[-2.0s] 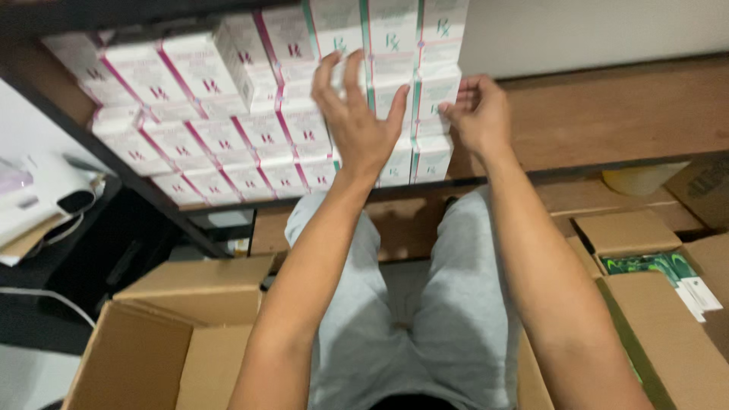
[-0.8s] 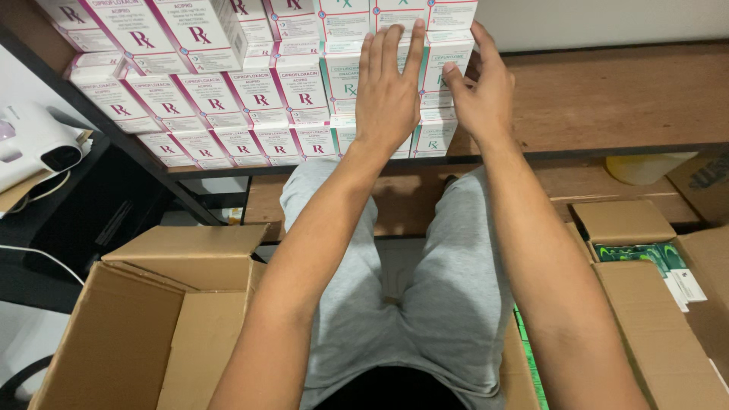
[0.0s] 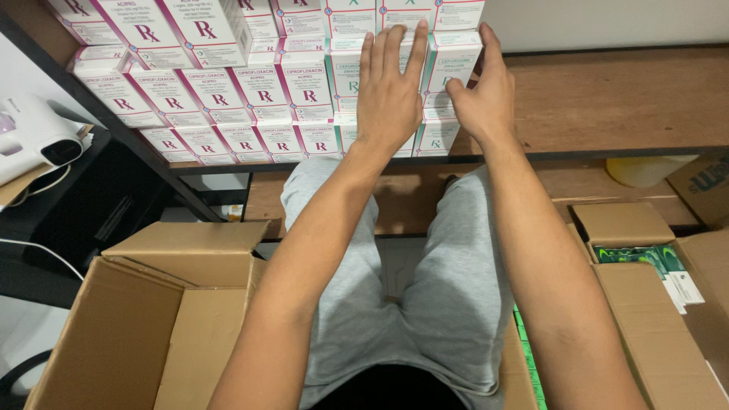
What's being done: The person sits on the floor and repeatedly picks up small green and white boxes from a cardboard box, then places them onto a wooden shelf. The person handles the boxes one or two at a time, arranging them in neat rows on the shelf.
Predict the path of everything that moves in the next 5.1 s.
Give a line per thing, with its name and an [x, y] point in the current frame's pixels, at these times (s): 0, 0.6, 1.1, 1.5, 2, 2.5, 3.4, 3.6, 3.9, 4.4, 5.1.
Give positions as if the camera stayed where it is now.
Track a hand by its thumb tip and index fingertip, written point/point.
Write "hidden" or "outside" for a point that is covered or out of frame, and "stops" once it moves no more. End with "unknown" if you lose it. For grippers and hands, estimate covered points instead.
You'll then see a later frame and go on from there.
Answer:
white and teal Rx medicine box: [459, 13] [459, 13] [459, 13] [459, 13] [459, 13] [459, 13] [459, 13] [454, 11] [458, 5] outside [540, 8]
left hand: [408, 88]/[420, 22] [406, 89]/[418, 27] [424, 90]/[444, 37] [432, 101]/[447, 63] [427, 90]/[441, 50] [424, 89]/[445, 54] [422, 96]/[444, 65] [421, 97]/[445, 60] [421, 98]/[445, 61] [418, 102]/[443, 59] [416, 102]/[442, 58]
right hand: [453, 79]/[486, 21] [445, 83]/[478, 37] [446, 83]/[453, 64] [449, 81]/[457, 58] [451, 80]/[456, 58] [449, 81]/[454, 61] [498, 6]/[518, 0] outside outside outside [513, 39]/[545, 9]

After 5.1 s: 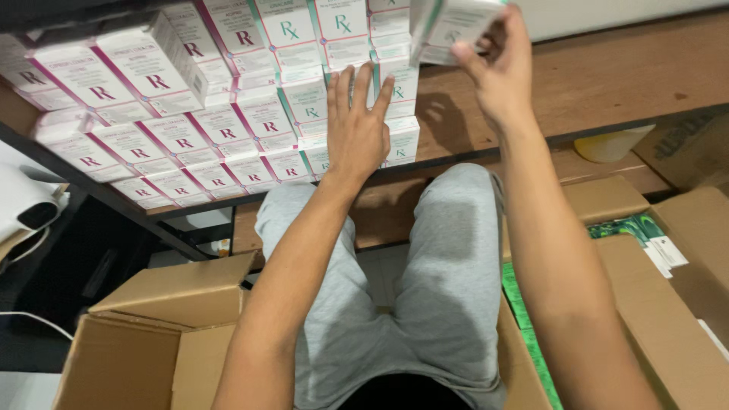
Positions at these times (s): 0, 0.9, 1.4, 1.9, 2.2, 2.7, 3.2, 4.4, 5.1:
white and teal Rx medicine box: [456, 27] [408, 91] [404, 93] [406, 91] [403, 89] [407, 87] [419, 128] stops
left hand: [372, 120]/[388, 76] [371, 112]/[381, 63] [390, 117]/[375, 64] [392, 113]/[385, 65] [390, 110]/[383, 64] [394, 111]/[387, 58] [401, 114]/[381, 56] [633, 317]/[631, 310] [609, 333]/[600, 327]
right hand: [451, 50]/[475, 19] [413, 111]/[415, 95] [406, 120]/[407, 98] [434, 101]/[445, 52] [415, 94]/[417, 52] [425, 110]/[439, 38] [428, 110]/[443, 39] [601, 340]/[632, 324] outside

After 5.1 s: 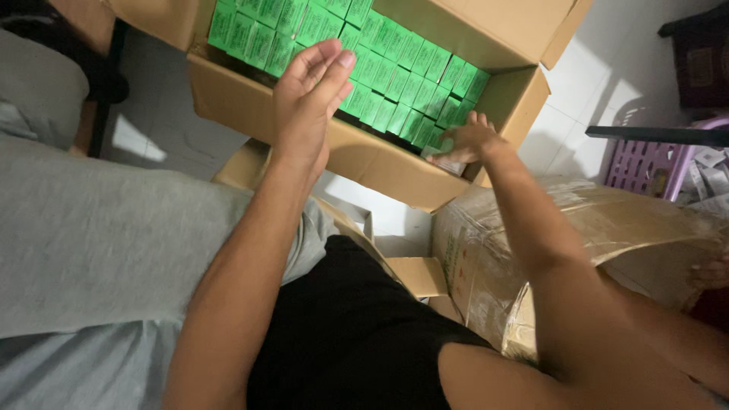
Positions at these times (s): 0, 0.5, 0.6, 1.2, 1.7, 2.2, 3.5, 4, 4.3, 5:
white and teal Rx medicine box: [449, 162] [453, 172] [454, 166] [460, 151] [433, 73] hidden hidden hidden hidden hidden
white and teal Rx medicine box: hidden hidden hidden [451, 152] [410, 89] hidden hidden hidden hidden hidden
left hand: [344, 62]/[338, 46] [345, 60]/[328, 31] [347, 55]/[330, 26] [348, 21]/outside [398, 222]/[336, 117] unknown
right hand: [432, 162]/[442, 137] [434, 159]/[447, 146] [430, 158]/[450, 148] [441, 154]/[449, 134] [452, 119]/[435, 65] unknown

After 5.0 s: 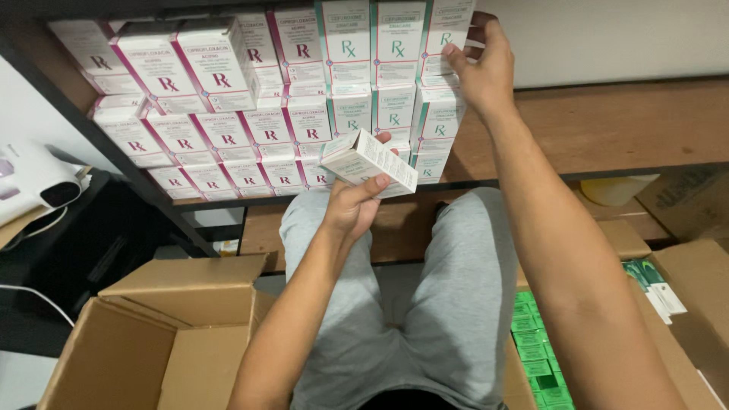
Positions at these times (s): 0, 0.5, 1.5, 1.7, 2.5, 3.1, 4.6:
white and teal Rx medicine box: [448, 36] [451, 39] [434, 68] stops
white and teal Rx medicine box: [369, 164] [371, 163] [392, 115] stops
left hand: [387, 181]/[376, 135] [390, 177]/[377, 138] [402, 137]/[369, 111] [403, 136]/[374, 108] [395, 131]/[368, 113] [380, 134]/[390, 90] [392, 139]/[369, 85]
right hand: [448, 46]/[470, 14] [415, 55]/[459, 22] [469, 95]/[494, 74] [440, 129]/[464, 84] [432, 129]/[454, 84] [429, 128]/[453, 81] [443, 113]/[448, 77]

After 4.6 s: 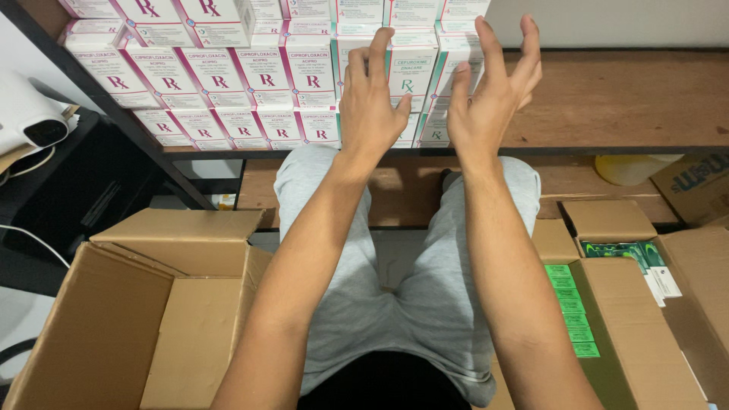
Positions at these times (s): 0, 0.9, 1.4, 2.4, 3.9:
white and teal Rx medicine box: [410, 72] [399, 60] [391, 61] [409, 65] [409, 65]
left hand: [405, 98]/[384, 30] [390, 95]/[376, 28] [393, 91]/[374, 33] [395, 106]/[377, 39] [404, 81]/[390, 4]
right hand: [466, 70]/[477, 26] [402, 36]/[405, 8] [396, 38]/[402, 7] [408, 47]/[411, 23] [435, 2]/outside

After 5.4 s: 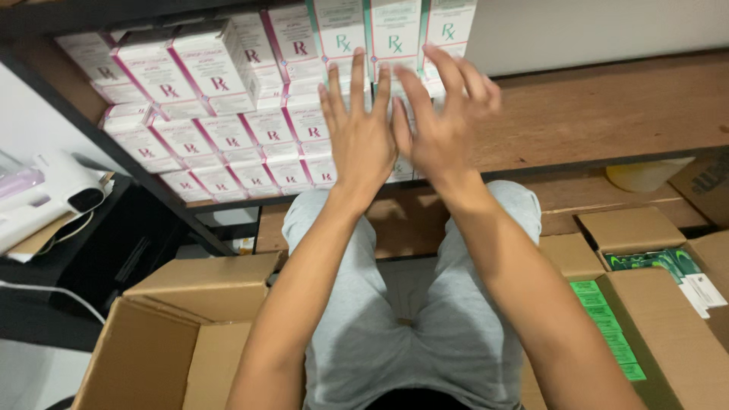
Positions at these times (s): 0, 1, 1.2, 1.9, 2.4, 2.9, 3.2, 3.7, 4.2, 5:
left hand: [376, 120]/[378, 75] [493, 108]/[500, 37] [591, 66]/outside outside outside [603, 92]/[605, 43] [526, 124]/[531, 84] [503, 138]/[494, 129] [497, 146]/[475, 122] [616, 94]/[603, 74]
right hand: [403, 100]/[403, 71] outside outside [585, 5]/outside [656, 6]/outside [593, 79]/[630, 20] [516, 128]/[526, 92] [500, 145]/[502, 117] [496, 147]/[497, 120] [570, 125]/[562, 110]

